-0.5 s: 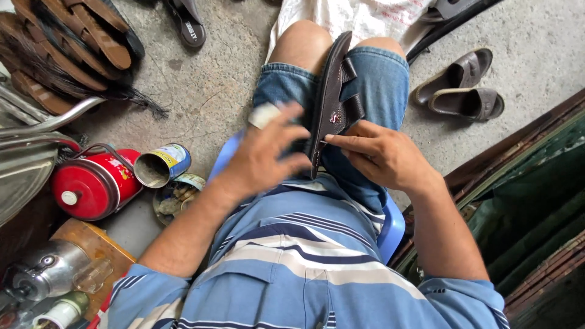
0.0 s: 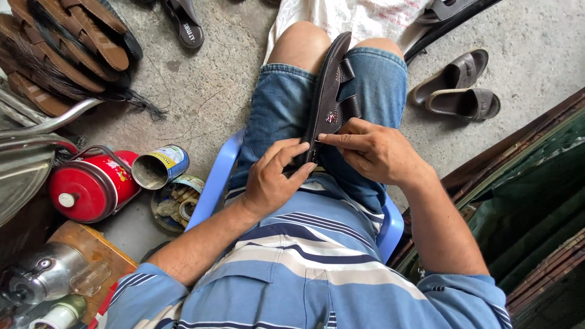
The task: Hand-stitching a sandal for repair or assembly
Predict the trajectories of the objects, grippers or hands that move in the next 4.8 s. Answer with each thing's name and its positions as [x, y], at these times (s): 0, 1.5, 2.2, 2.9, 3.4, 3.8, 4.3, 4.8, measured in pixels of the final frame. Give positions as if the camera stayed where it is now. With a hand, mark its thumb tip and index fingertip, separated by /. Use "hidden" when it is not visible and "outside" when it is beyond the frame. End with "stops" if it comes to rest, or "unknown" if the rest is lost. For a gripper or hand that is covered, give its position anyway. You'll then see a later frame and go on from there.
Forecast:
stitching awl with pale handle: [289, 161] [280, 158] [288, 156] [295, 155] [281, 148] [260, 131] [234, 110] [206, 89]
thin stitching thread: [316, 142] [309, 137] [341, 150] [326, 146] [322, 150] [325, 144] [324, 138] [326, 139]
left hand: [313, 165]/[308, 144] [288, 156]/[296, 155] [313, 149]/[325, 137] [316, 152]/[319, 147] [303, 158]/[307, 153] [287, 151]/[289, 147] [299, 147]/[305, 130] [247, 103]/[246, 93]
right hand: [344, 150]/[320, 138] [329, 150]/[321, 140] [387, 153]/[365, 128] [331, 151]/[336, 161] outside [336, 148]/[333, 136] [332, 140]/[330, 135] [351, 146]/[336, 133]

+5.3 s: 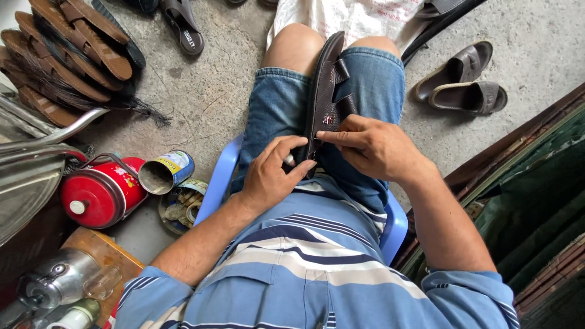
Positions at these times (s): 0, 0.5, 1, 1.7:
stitching awl with pale handle: [291, 159] [291, 154] [259, 157] hidden
left hand: [312, 164]/[306, 141] [309, 158]/[311, 140] [271, 156]/[276, 152] [293, 151]/[326, 135]
right hand: [343, 147]/[319, 136] [332, 147]/[318, 139] [330, 146]/[322, 142] [350, 160]/[333, 143]

